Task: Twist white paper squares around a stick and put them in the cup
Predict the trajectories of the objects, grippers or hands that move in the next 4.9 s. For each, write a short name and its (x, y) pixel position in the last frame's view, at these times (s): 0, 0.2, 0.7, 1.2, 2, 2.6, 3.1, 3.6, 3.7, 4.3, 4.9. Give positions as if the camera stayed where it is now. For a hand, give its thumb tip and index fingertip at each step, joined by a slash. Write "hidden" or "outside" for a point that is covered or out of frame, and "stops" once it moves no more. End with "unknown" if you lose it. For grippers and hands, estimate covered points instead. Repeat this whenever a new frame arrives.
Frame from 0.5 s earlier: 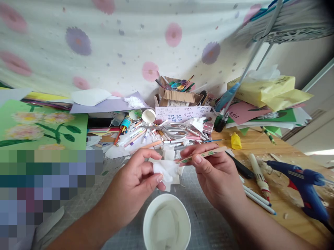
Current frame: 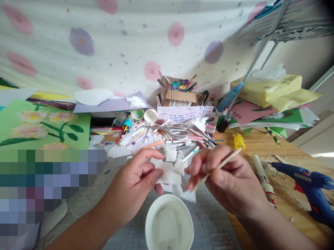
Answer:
wooden craft stick: (216, 169) (195, 202) (207, 170) (203, 175) (200, 176) (202, 177) (206, 176) (206, 177) (205, 177) (203, 173) (200, 175)
stack of white paper squares: (164, 172) (165, 175) (169, 175) (170, 181) (168, 186) (169, 187) (169, 188) (170, 188) (170, 188) (168, 184) (165, 180)
white paper square: (184, 194) (166, 212) (167, 225) hidden hidden hidden hidden hidden hidden hidden hidden
left hand: (161, 168)/(161, 161) (163, 167)/(168, 171) (170, 182)/(169, 176) (167, 183)/(168, 181) (172, 183)/(170, 182) (170, 186)/(171, 189) (171, 189)/(171, 188) (173, 188)/(171, 188) (173, 189)/(172, 188) (171, 187)/(173, 183) (170, 178)/(168, 178)
right hand: (213, 177)/(216, 177) (187, 220)/(191, 223) (197, 177)/(197, 173) (188, 182)/(190, 181) (190, 183)/(189, 181) (188, 187)/(189, 183) (193, 187)/(193, 182) (192, 186)/(191, 182) (191, 185)/(191, 182) (190, 182)/(192, 178) (188, 181)/(188, 181)

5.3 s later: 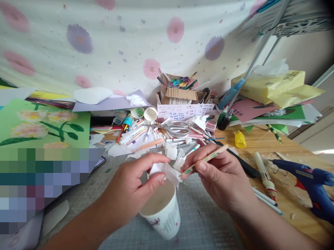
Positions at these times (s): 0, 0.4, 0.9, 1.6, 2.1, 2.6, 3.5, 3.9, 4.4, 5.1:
wooden craft stick: (205, 160) (203, 162) (205, 168) (207, 177) (205, 176) (204, 176) (204, 177) (207, 181) (213, 182) (204, 166)
white paper cup: (161, 207) (175, 221) stops
stack of white paper squares: (166, 173) (170, 187) (167, 184) (167, 182) (167, 183) (167, 183) (167, 186) (165, 186) (167, 184) (170, 176)
left hand: (163, 173)/(169, 163) (172, 192)/(178, 183) (173, 180)/(171, 193) (172, 173)/(167, 192) (172, 173)/(168, 190) (173, 174)/(169, 189) (171, 169)/(169, 193) (169, 168)/(169, 191) (169, 178)/(178, 197) (168, 186)/(165, 172)
right hand: (196, 166)/(197, 166) (196, 166)/(196, 166) (196, 176)/(197, 172) (194, 185)/(192, 179) (193, 185)/(193, 178) (192, 183)/(191, 178) (188, 184)/(187, 185) (188, 188)/(184, 187) (196, 187)/(192, 188) (186, 170)/(187, 171)

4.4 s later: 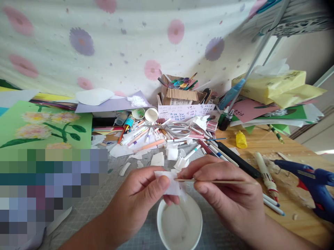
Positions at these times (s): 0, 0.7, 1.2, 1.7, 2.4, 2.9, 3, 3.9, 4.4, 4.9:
wooden craft stick: (214, 181) (205, 166) (200, 170) (198, 176) (204, 184) (224, 152) (216, 172) (213, 190) (207, 173) (207, 192)
stack of white paper squares: (169, 183) (172, 176) (171, 177) (171, 183) (172, 181) (166, 172) (168, 174) (168, 181) (168, 179) (170, 171)
white paper square: hidden hidden hidden hidden hidden (185, 165) (181, 192) (178, 221) hidden hidden
left hand: (171, 177)/(179, 197) (169, 186)/(167, 172) (174, 186)/(176, 166) (173, 181)/(175, 176) (168, 175)/(170, 171) (160, 172)/(162, 173) (161, 170)/(163, 173) (167, 176)/(162, 177) (171, 183)/(165, 180) (165, 179)/(167, 170)
right hand: (198, 186)/(193, 187) (187, 170)/(188, 171) (183, 174)/(184, 177) (179, 181)/(180, 185) (180, 187)/(181, 190) (213, 155)/(213, 155) (206, 182)/(208, 186) (187, 192)/(186, 197) (192, 177)/(191, 179) (194, 207)/(200, 213)

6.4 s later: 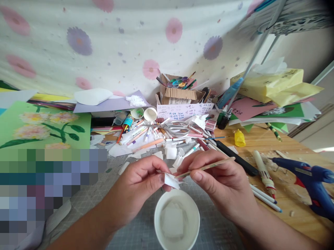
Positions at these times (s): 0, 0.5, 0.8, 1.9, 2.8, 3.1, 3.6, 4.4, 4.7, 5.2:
wooden craft stick: (206, 167) (200, 175) (198, 172) (203, 167) (197, 166) (201, 160) (203, 158) (201, 165) (210, 157) (210, 178)
stack of white paper squares: (171, 181) (165, 178) (166, 179) (168, 174) (166, 177) (168, 178) (170, 178) (168, 178) (166, 175) (167, 175)
white paper square: hidden hidden hidden hidden hidden hidden hidden hidden (179, 167) (187, 200)
left hand: (170, 173)/(170, 180) (176, 182)/(170, 178) (174, 183)/(168, 178) (171, 178)/(166, 170) (175, 181)/(167, 170) (176, 179)/(169, 170) (175, 178)/(167, 169) (174, 179)/(167, 174) (173, 178)/(169, 173) (170, 170)/(165, 173)
right hand: (189, 174)/(190, 175) (181, 179)/(180, 185) (182, 178)/(184, 180) (185, 171)/(186, 176) (184, 172)/(183, 171) (189, 164)/(189, 165) (188, 161)/(189, 162) (185, 169)/(184, 173) (193, 158)/(193, 160) (201, 191)/(200, 192)

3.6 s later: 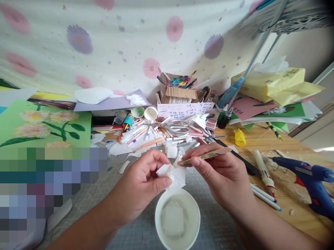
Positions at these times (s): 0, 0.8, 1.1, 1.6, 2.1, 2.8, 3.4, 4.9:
wooden craft stick: (205, 156) (202, 163) (211, 155) (212, 176) (213, 166) (215, 151) (202, 169) (199, 166)
white paper square: hidden hidden (180, 166) (188, 197) (173, 216) hidden hidden hidden
left hand: (176, 177)/(168, 168) (175, 177)/(168, 173) (174, 177)/(169, 172) (171, 169)/(166, 171) (170, 170)/(166, 176) (171, 171)/(165, 175) (168, 172)/(168, 179) (165, 169)/(169, 176)
right hand: (189, 159)/(190, 161) (186, 167)/(185, 171) (193, 156)/(194, 158) (202, 189)/(202, 190) (188, 170)/(192, 177) (198, 155)/(201, 161) (185, 172)/(185, 176) (185, 171)/(188, 183)

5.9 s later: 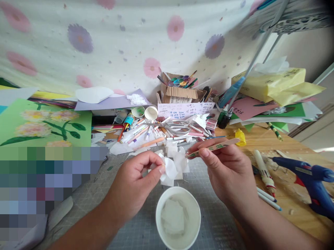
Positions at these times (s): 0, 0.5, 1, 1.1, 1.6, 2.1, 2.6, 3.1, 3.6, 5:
wooden craft stick: (213, 148) (209, 178) (201, 163) (199, 164) (196, 165) (195, 168) (196, 166) (195, 168) (210, 146) hidden
stack of white paper squares: (168, 169) (166, 165) (171, 173) (170, 175) (170, 176) (171, 176) (171, 172) (171, 173) (165, 169) (162, 159)
white paper square: (181, 162) (187, 216) (174, 216) hidden hidden hidden hidden hidden hidden hidden
left hand: (163, 165)/(163, 172) (160, 160)/(159, 166) (165, 167)/(168, 171) (166, 168)/(169, 172) (166, 168)/(170, 172) (172, 171)/(170, 169) (174, 173)/(171, 176) (172, 173)/(168, 179) (162, 167)/(160, 174) (157, 162)/(164, 171)
right hand: (200, 149)/(199, 150) (200, 191)/(200, 198) (189, 169)/(188, 171) (185, 169)/(185, 175) (179, 170)/(182, 179) (178, 170)/(178, 180) (180, 168)/(182, 179) (179, 169)/(177, 175) (202, 146)/(201, 149) unknown

